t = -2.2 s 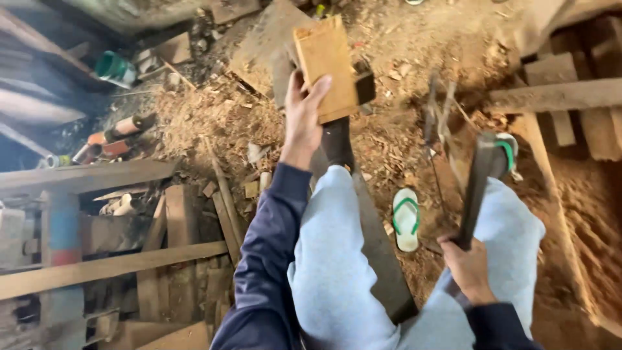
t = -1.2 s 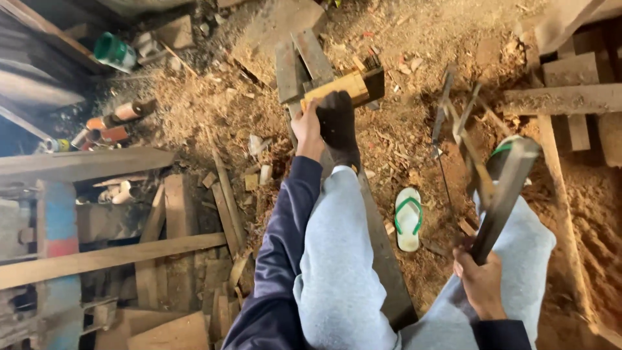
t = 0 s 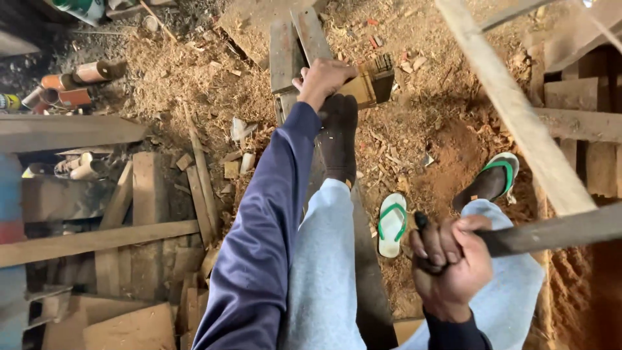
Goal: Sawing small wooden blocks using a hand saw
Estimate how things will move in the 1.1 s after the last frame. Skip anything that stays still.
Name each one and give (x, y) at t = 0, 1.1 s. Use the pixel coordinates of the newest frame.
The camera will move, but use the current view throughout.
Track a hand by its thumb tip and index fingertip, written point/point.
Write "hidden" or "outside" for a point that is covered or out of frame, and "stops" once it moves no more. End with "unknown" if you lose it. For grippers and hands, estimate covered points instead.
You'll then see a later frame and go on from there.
wooden frame hand saw: (505, 97) (498, 109)
right hand: (457, 232)/(465, 234) (447, 230)/(456, 254)

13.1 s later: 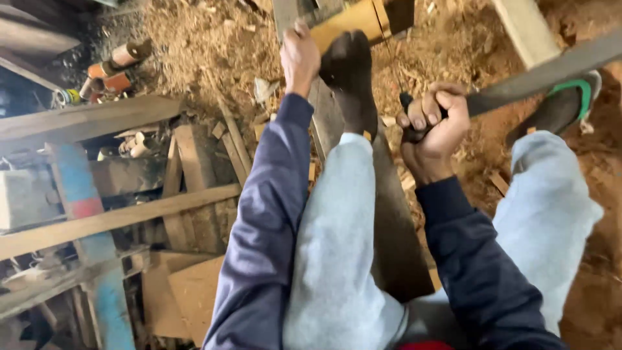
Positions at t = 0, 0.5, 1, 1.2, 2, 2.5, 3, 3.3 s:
small light wooden block: (348, 24) (344, 41) (342, 19) (338, 6) outside outside (618, 157) (613, 133)
wooden frame hand saw: (525, 29) (530, 79) outside (613, 136) (595, 179) (615, 189) (609, 173) (601, 167)
left hand: (300, 27)/(304, 42) (301, 39)/(303, 40) (289, 32)/(276, 31) outside/(291, 5) (555, 240)/(589, 248) (536, 198)/(537, 173) (516, 166)/(505, 136) (513, 165)/(500, 139)
right hand: (440, 97)/(437, 119) (432, 213)/(428, 207) (555, 239)/(549, 243) (525, 261)/(521, 256) (518, 247)/(516, 248) (528, 252)/(528, 255) (530, 251)/(533, 252) (523, 247)/(523, 237)

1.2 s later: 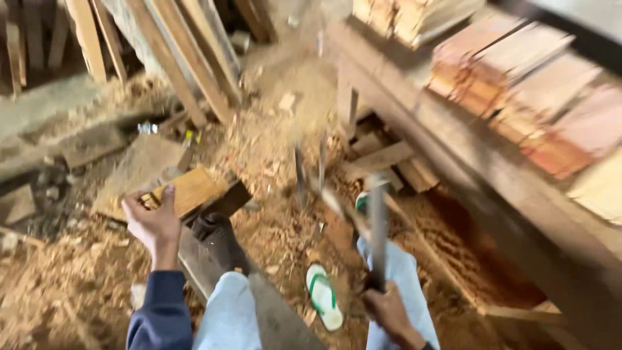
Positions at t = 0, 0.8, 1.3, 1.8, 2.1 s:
small light wooden block: (182, 192) (310, 208) (303, 208) (288, 201) (273, 193)
wooden frame hand saw: (348, 209) (366, 234) (370, 233) (363, 226) (363, 226)
left hand: (168, 187)/(150, 199) (274, 232)/(272, 224) (270, 224)/(257, 212) (266, 219)/(244, 206) (256, 216)/(238, 205)

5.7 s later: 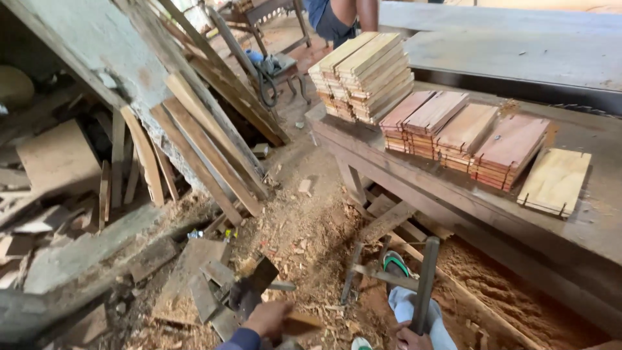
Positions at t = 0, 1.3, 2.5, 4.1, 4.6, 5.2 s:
small light wooden block: (295, 322) (237, 287) (242, 281) (249, 277) stops
wooden frame hand saw: (389, 278) (341, 266) (282, 242) (307, 241) (290, 232) (290, 236)
left hand: (276, 339)/(287, 315) (228, 306)/(217, 298) (245, 269)/(241, 274) (249, 262)/(246, 270) (250, 269)/(246, 279) (250, 272)/(246, 278)
right hand: (398, 331)/(406, 334) (379, 325)/(378, 322) (315, 307)/(317, 304) (318, 292)/(313, 303) (287, 279)/(295, 283) (291, 290)/(298, 295)

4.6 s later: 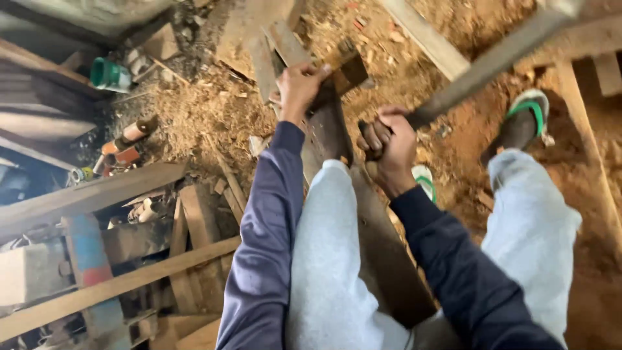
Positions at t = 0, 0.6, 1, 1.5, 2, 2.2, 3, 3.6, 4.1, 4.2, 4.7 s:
small light wooden block: (326, 75) (327, 74) (310, 83) (319, 87) (321, 72) (319, 76) (330, 82) (314, 79) (324, 76) (323, 82) (316, 83)
wooden frame hand saw: (428, 37) (424, 44) (530, 57) (507, 127) (515, 139) (508, 132) (517, 136) (506, 129) (511, 129) (508, 134) (515, 137)
left hand: (330, 68)/(322, 81) (329, 70)/(321, 78) (321, 68)/(310, 66) (319, 84)/(321, 76) (316, 76)/(310, 60) (318, 80)/(312, 68) (339, 94)/(330, 53) (331, 87)/(337, 54) (318, 93)/(341, 59) (314, 94)/(341, 62) (321, 95)/(334, 63)
right hand: (385, 120)/(395, 134) (385, 138)/(392, 150) (481, 231)/(489, 232) (485, 211)/(481, 209) (484, 226)/(489, 229) (479, 225)/(478, 218) (493, 204)/(497, 206) (467, 208)/(464, 207) (476, 211)/(481, 215) (474, 210)/(476, 213) (480, 217)/(474, 216)

